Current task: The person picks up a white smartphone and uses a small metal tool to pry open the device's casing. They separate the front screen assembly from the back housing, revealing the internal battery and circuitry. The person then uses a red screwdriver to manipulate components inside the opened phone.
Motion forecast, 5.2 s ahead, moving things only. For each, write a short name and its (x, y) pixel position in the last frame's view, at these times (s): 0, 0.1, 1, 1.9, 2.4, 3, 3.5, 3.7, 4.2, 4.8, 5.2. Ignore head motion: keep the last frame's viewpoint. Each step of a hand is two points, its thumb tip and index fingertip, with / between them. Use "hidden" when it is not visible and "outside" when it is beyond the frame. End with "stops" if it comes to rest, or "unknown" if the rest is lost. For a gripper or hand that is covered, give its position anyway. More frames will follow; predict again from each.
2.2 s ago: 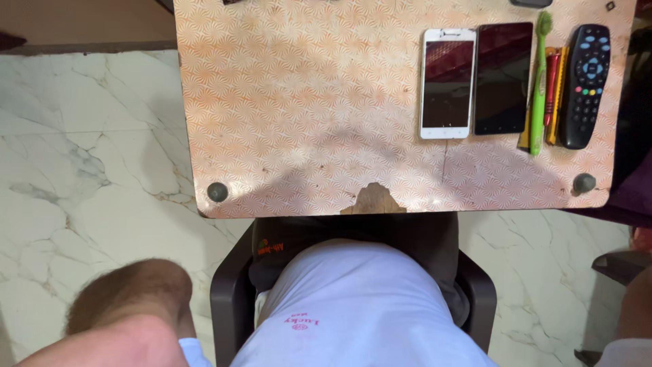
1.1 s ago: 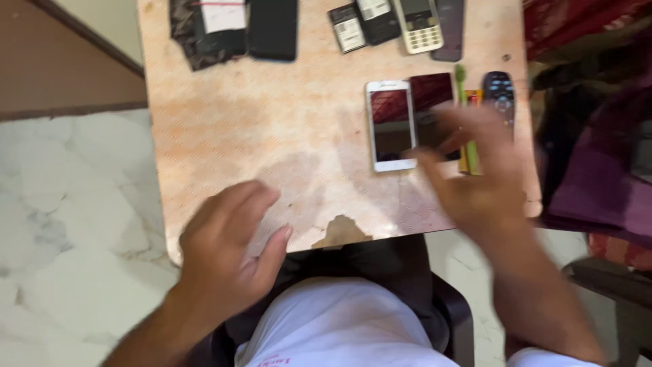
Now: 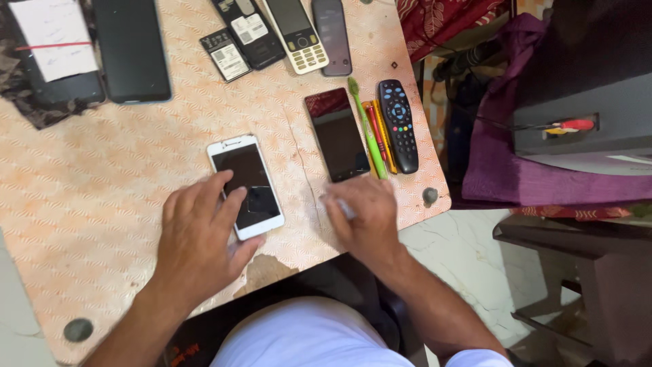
white smartphone with gold back: (246, 188) (245, 181) (249, 171) (257, 167) (245, 198) (230, 199) (225, 191) (198, 196) (210, 193) (199, 191) (202, 190)
left hand: (260, 242)/(240, 189) (258, 242)/(241, 186) (255, 231)/(243, 181) (263, 220)/(245, 191) (254, 246)/(213, 198) (165, 186)/(233, 155) (194, 163)/(213, 153) (165, 182)/(196, 134) (121, 172)/(202, 141) (104, 172)/(191, 136) (166, 170)/(224, 170)
right hand: (325, 197)/(328, 191) (310, 211)/(310, 206) (292, 220)/(290, 211) (270, 196)/(273, 178) (264, 203)/(257, 184) (201, 278)/(180, 166) (227, 212)/(224, 174) (218, 237)/(197, 190) (240, 216)/(229, 195) (245, 225)/(233, 205) (242, 218)/(235, 196)

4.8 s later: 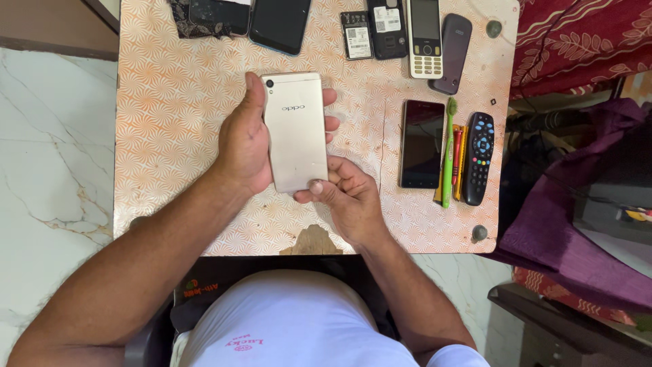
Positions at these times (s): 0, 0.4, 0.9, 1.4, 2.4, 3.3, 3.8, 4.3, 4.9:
white smartphone with gold back: (296, 133) (299, 133) (300, 137) (287, 145) (288, 137) (311, 145) (324, 146) (309, 144) (293, 143)
small metal pin with purple head: hidden hidden hidden hidden hidden hidden hidden (338, 125) (386, 109)
left hand: (245, 75)/(316, 80) (284, 100)/(330, 123) (282, 100)/(307, 116) (287, 154)/(288, 121) (290, 141)/(279, 95) (311, 148)/(300, 99) (324, 147)/(321, 96) (325, 148)/(317, 140) (298, 132)/(291, 75)
right hand: (315, 183)/(309, 161) (319, 175)/(318, 153) (316, 185)/(315, 168) (409, 268)/(406, 270) (355, 199)/(356, 201) (431, 249)/(427, 247) (477, 183)/(481, 177) (344, 131)/(347, 115) (389, 120)/(392, 101)

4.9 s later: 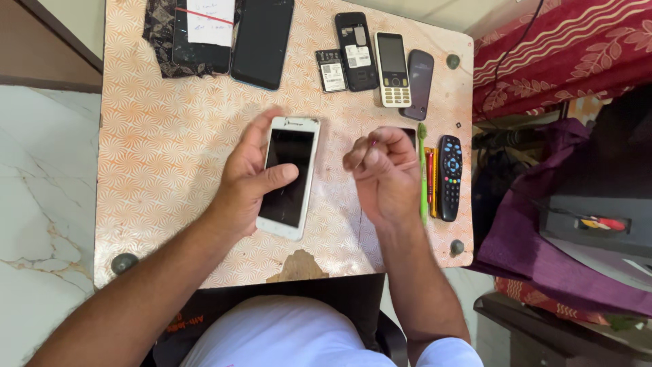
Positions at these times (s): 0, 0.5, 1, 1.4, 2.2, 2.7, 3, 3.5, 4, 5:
white smartphone with gold back: (287, 177) (289, 191) (295, 191) (296, 189) (294, 190) (295, 186) stops
small metal pin with purple head: (371, 145) (342, 168) (340, 165) (338, 171) (332, 172) (331, 169) stops
left hand: (293, 169)/(282, 114) (295, 180)/(315, 149) (299, 181)/(324, 150) (305, 184)/(317, 152) (304, 182)/(310, 153) (306, 177)/(310, 150) (309, 175)/(310, 149) (309, 173)/(309, 148) stops
right hand: (374, 154)/(375, 137) (344, 179)/(344, 163) (351, 168)/(359, 155) (351, 176)/(363, 168) (344, 178)/(358, 171) (341, 175)/(354, 169) (340, 174)/(351, 170) (341, 172)/(353, 168) (338, 170)/(349, 167) (342, 170)/(355, 164)

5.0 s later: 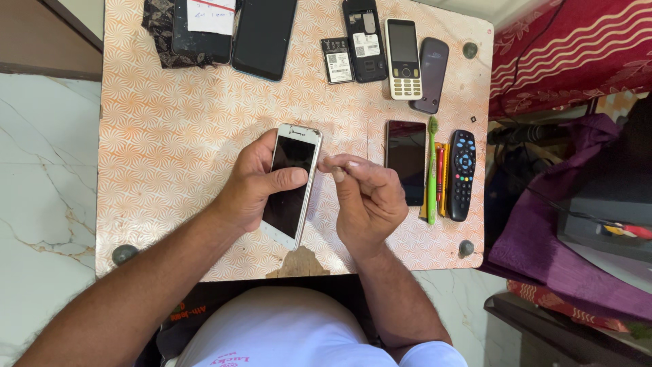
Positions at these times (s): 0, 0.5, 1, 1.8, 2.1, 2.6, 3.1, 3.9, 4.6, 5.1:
small metal pin with purple head: (327, 168) (327, 168) (326, 168) (326, 168) (325, 169) (324, 169) (330, 167) (362, 212) (374, 211) (376, 214)
right hand: (340, 174)/(353, 169) (339, 172)/(350, 168) (335, 172)/(345, 169) (333, 170)/(341, 169) (332, 172)/(339, 170) (332, 171)/(338, 168) (340, 171)/(349, 165) (364, 213)/(373, 209) (375, 217)/(381, 210) (378, 222)/(384, 217)

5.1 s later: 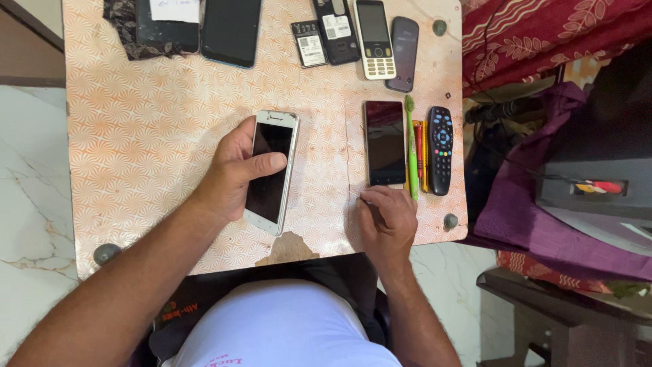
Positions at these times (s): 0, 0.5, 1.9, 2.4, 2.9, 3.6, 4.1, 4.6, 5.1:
right hand: (360, 202)/(365, 196) (365, 199)/(370, 194) (367, 195)/(369, 188) (368, 196)/(371, 191) (367, 191)/(370, 188) (366, 189)/(369, 188) (368, 193)/(371, 192) (354, 178)/(360, 180) (355, 178)/(360, 182)

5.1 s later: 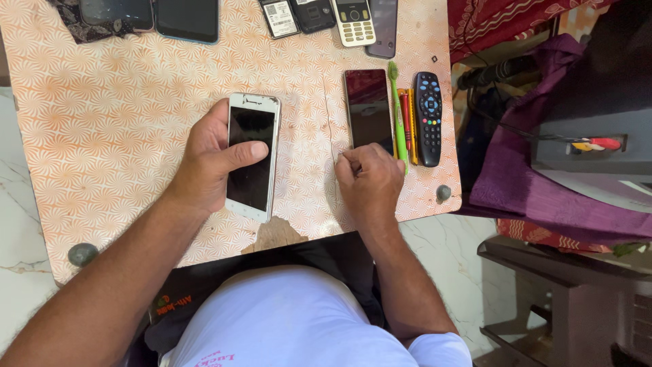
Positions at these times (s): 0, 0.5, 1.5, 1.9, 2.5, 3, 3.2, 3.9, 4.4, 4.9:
white smartphone with gold back: (252, 157) (252, 157) (252, 156) (252, 157) (231, 134) (242, 144) (243, 144) (253, 150) (250, 148) (247, 148)
SIM card tray: hidden hidden hidden hidden hidden (264, 115) (273, 115) (285, 117) (285, 118) (282, 112)
left hand: (264, 148)/(262, 113) (264, 148)/(264, 114) (264, 149)/(263, 110) (261, 147)/(262, 112) (226, 132)/(232, 102) (242, 142)/(239, 108) (245, 143)/(239, 111) (253, 145)/(251, 112) (250, 128)/(250, 113) (245, 124)/(245, 108)
right hand: (342, 158)/(347, 162) (340, 158)/(347, 161) (332, 162)/(342, 155) (339, 174)/(349, 162) (244, 188)/(246, 127) (271, 132)/(271, 112) (278, 128)/(278, 111) (294, 124)/(300, 89) (291, 116)/(286, 121) (293, 126)/(288, 115)

